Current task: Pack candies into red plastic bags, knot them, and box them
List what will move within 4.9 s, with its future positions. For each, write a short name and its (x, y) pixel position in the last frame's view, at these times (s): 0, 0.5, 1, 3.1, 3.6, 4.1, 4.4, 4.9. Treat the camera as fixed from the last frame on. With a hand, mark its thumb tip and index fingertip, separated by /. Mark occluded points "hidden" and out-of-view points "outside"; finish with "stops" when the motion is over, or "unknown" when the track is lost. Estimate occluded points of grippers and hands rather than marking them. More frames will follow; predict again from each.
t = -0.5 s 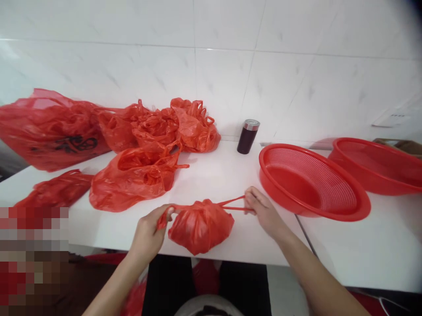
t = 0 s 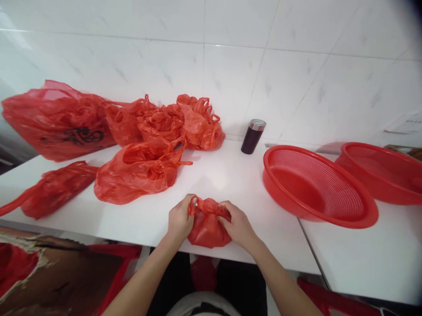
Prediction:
small red plastic bag: (209, 225) (213, 206) (211, 208) (72, 189) stops
red plastic bag holding spare bags: (137, 171) (137, 171) (137, 171) hidden (192, 178) (195, 183) (221, 187) (225, 165)
small red plastic bag: hidden hidden hidden hidden hidden (228, 174) (271, 186) (232, 212)
left hand: (193, 199)/(197, 202) (196, 190)/(198, 191) (187, 191)/(188, 192) unknown
right hand: (220, 217)/(217, 210) (231, 197)/(226, 199) (241, 194)/(242, 204) (245, 193)/(246, 197) (224, 165)/(223, 157) (226, 183)/(230, 181) (276, 193)/(275, 192) (243, 226)/(234, 215)

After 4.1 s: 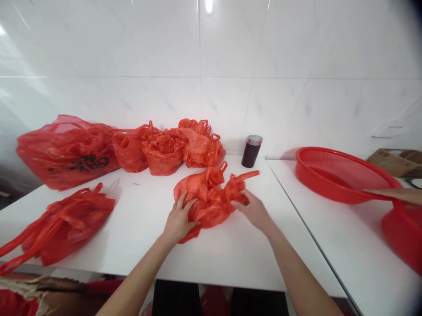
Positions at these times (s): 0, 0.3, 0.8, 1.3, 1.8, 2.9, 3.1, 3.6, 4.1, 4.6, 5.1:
red plastic bag holding spare bags: (201, 202) (227, 204) (229, 181) stops
small red plastic bag: (234, 190) (278, 201) (243, 231) (217, 234) (219, 238) (220, 240) (213, 243) (242, 263) (264, 288) (274, 287) (266, 259)
handful of wrapped candies: hidden hidden (339, 207) (339, 207) (339, 207) (339, 207) (339, 207) (339, 207) (339, 207) (306, 202) (330, 195)
left hand: (198, 221)/(197, 200) (217, 220)/(221, 201) (238, 241)/(237, 230) (207, 248)/(207, 234) (186, 228)/(191, 234) (219, 249)/(225, 244) (196, 235)/(202, 231) (197, 264)/(212, 238) (218, 265)/(224, 260) (220, 259)/(219, 238) (229, 250)/(227, 224)
right hand: (233, 200)/(236, 198) (284, 207)/(283, 206) (257, 246)/(246, 235) (260, 246)/(255, 232) (261, 232)/(259, 235) (239, 255)/(233, 234) (241, 272)/(224, 250) (324, 232)/(326, 214) (309, 193)/(314, 187) (281, 208)/(279, 203) (277, 189)/(272, 195)

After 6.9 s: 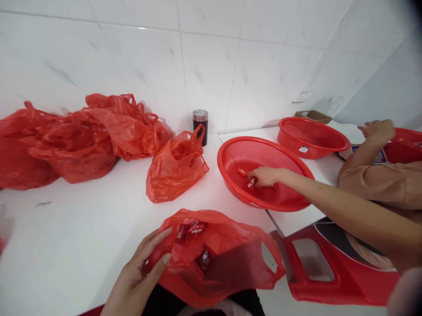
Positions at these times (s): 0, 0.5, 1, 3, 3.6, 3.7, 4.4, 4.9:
small red plastic bag: (211, 256) (212, 257) (185, 256) (99, 301) (109, 263) (104, 267) (149, 250) (142, 235)
handful of wrapped candies: (243, 178) (235, 165) (192, 253) hidden hidden hidden hidden hidden
left hand: (168, 251)/(172, 227) (155, 253)/(149, 226) (143, 254)/(143, 259) unknown

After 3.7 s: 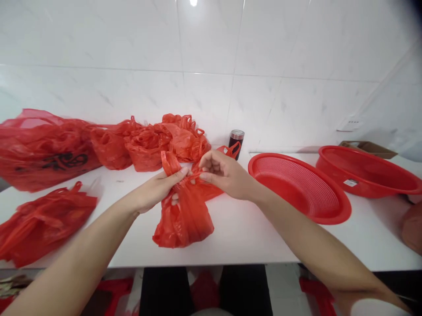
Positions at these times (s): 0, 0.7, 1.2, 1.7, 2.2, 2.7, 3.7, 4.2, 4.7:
small red plastic bag: (184, 218) (198, 225) (186, 218) (185, 222) (189, 226) (200, 223) (195, 228) (199, 229) (203, 228)
left hand: (189, 171)/(189, 185) (184, 199)/(193, 189) (166, 211)/(170, 211) (165, 212)/(169, 218) (168, 212)/(176, 220) (178, 217)/(179, 227) (179, 207)/(188, 192) (188, 222)/(189, 218) (183, 218)/(188, 216)
right hand: (201, 182)/(202, 174) (194, 192)/(191, 197) (223, 187)/(226, 194) (201, 206)/(201, 211) (202, 195)/(206, 206) (235, 197)/(236, 205) (196, 220)/(204, 222) (206, 214)/(208, 203) (212, 211)/(212, 209)

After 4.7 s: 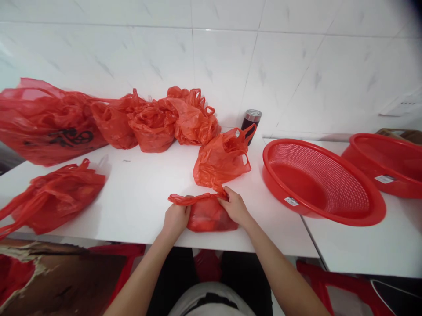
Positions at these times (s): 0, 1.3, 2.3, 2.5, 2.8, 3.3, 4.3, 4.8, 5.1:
small red plastic bag: (208, 214) (211, 219) (104, 186) stops
red plastic colander basket: (387, 164) (387, 164) (387, 164) (387, 164) (387, 164) (387, 164) outside outside outside
left hand: (188, 202)/(193, 200) (206, 208)/(210, 195) (48, 196)/(42, 191) (78, 204)/(78, 198) (113, 206)/(108, 201) (173, 216)/(174, 207) unknown
right hand: (219, 197)/(218, 196) (221, 201)/(222, 198) (205, 205)/(206, 207) (204, 207)/(205, 209) (204, 209)/(205, 211) (209, 212)/(205, 212) (409, 174)/outside (407, 179)/(418, 185) outside

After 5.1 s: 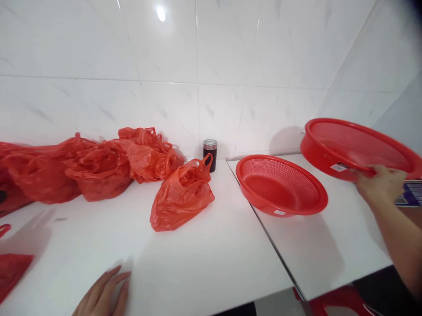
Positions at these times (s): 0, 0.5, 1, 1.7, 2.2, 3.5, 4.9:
red plastic bag holding spare bags: (181, 196) (181, 196) (181, 196) (176, 197) (165, 216) (175, 196) (175, 196)
small red plastic bag: hidden hidden hidden hidden hidden (188, 263) (182, 270)
red plastic colander basket: (359, 151) (247, 203) (263, 199) (269, 201) stops
right hand: (348, 168)/(367, 168) (303, 235)/(303, 226) (286, 231)/(287, 222) (190, 202)/(194, 189) (175, 220)/(179, 205) (204, 232)/(196, 235) (220, 278)/(206, 264)

